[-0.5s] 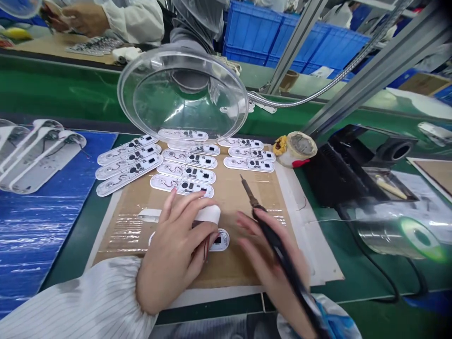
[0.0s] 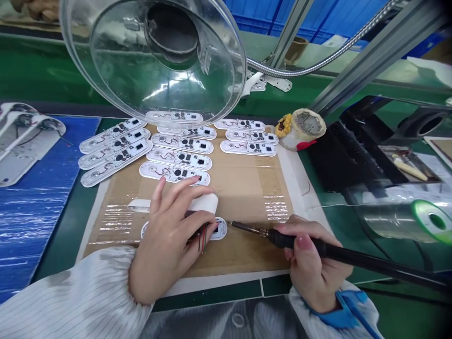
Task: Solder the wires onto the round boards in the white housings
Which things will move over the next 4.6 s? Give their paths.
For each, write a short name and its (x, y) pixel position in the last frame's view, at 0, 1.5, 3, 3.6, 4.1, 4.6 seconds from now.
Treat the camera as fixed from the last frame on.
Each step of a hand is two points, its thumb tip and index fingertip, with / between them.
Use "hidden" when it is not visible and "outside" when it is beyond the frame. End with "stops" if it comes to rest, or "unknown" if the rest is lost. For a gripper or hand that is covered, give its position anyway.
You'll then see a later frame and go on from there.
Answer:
black soldering iron: (311, 246) (304, 246) (242, 241) (318, 232) (294, 241) (299, 246)
left hand: (212, 217)/(213, 226) (213, 216)/(214, 224) (198, 226)/(206, 235) (198, 223)/(206, 231) (201, 221)/(205, 230) (202, 221)/(204, 230)
right hand: (289, 231)/(276, 232) (282, 233)/(272, 232) (214, 239)/(216, 205) (315, 221)/(293, 217) (274, 228)/(265, 231) (288, 232)/(275, 236)

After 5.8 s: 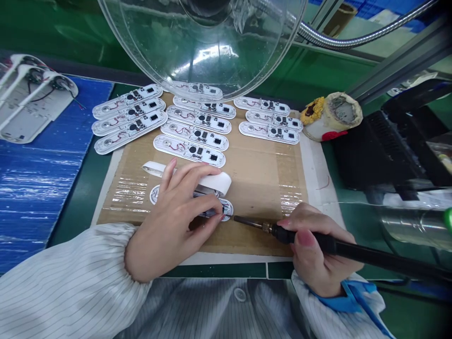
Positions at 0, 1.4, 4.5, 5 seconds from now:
black soldering iron: (312, 240) (317, 235) hidden (290, 206)
white oval circuit board: (192, 202) (192, 203) outside outside
white plastic housing with wires: (192, 176) (192, 177) outside outside
white oval circuit board: (269, 133) (269, 133) (269, 133) (243, 207)
white plastic housing with wires: hidden hidden (155, 234) (122, 255)
left hand: (216, 205)/(217, 219) (214, 205)/(216, 216) (105, 164)/(129, 172) (166, 191)/(176, 196)

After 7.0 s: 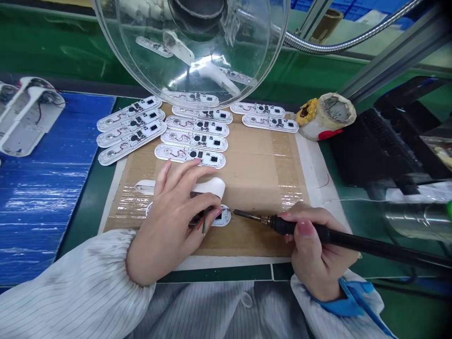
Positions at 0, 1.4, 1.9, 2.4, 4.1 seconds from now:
black soldering iron: (311, 231) (313, 232) (332, 243) hidden hidden
left hand: (212, 203)/(218, 214) (216, 203)/(219, 212) (214, 202)/(219, 210) (189, 227)/(217, 224) (209, 209)/(216, 217)
right hand: (292, 219)/(282, 221) (291, 218)/(281, 221) (315, 229)/(304, 228) unknown

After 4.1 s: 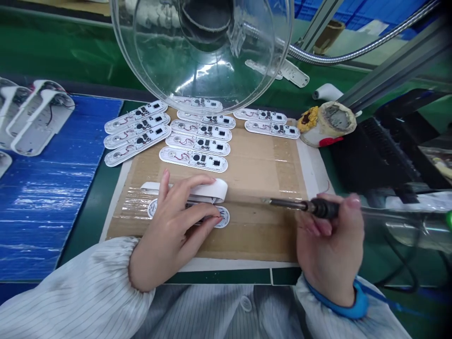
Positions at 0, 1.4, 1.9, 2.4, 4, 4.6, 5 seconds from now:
black soldering iron: hidden (256, 227) (280, 224) (309, 250) (220, 183) (261, 222) (265, 218)
white oval circuit board: (189, 214) (190, 210) (191, 211) (189, 210) (134, 41) stops
white plastic housing with wires: (189, 190) (193, 188) (192, 189) (191, 185) (138, 70) stops
white oval circuit board: (194, 160) (194, 160) (194, 160) (194, 160) (191, 171) (224, 196) (224, 196)
white plastic housing with wires: hidden hidden hidden hidden outside (227, 238) (189, 239)
left hand: (211, 211)/(218, 219) (213, 222)/(227, 222) (210, 215)/(215, 221) (212, 215)/(214, 225) (59, 87)/(62, 82) (203, 213)/(221, 210) (164, 194)/(174, 199)

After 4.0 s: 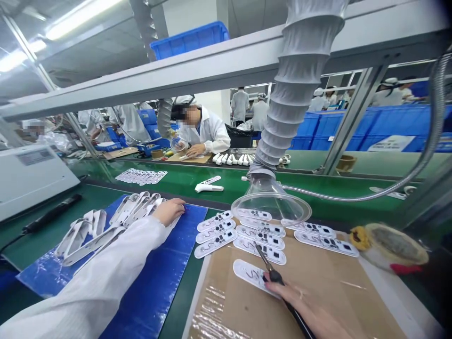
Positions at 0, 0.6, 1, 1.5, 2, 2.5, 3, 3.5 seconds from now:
black soldering iron: (286, 299) outside outside outside outside outside outside outside
white oval circuit board: (260, 279) (297, 311) (297, 311) (282, 320) (276, 319) (273, 321) stops
white plastic housing with wires: (164, 215) outside outside (247, 286) (260, 294) stops
left hand: (192, 209)/(192, 206) (285, 323)/(297, 330) (252, 297)/(258, 304) (277, 304)/(287, 317) (285, 323)/(292, 338) (289, 323)/(291, 338) (290, 322)/(290, 337) (292, 325)/(293, 334)
right hand: (292, 322)/(270, 289) outside/(301, 312) unknown

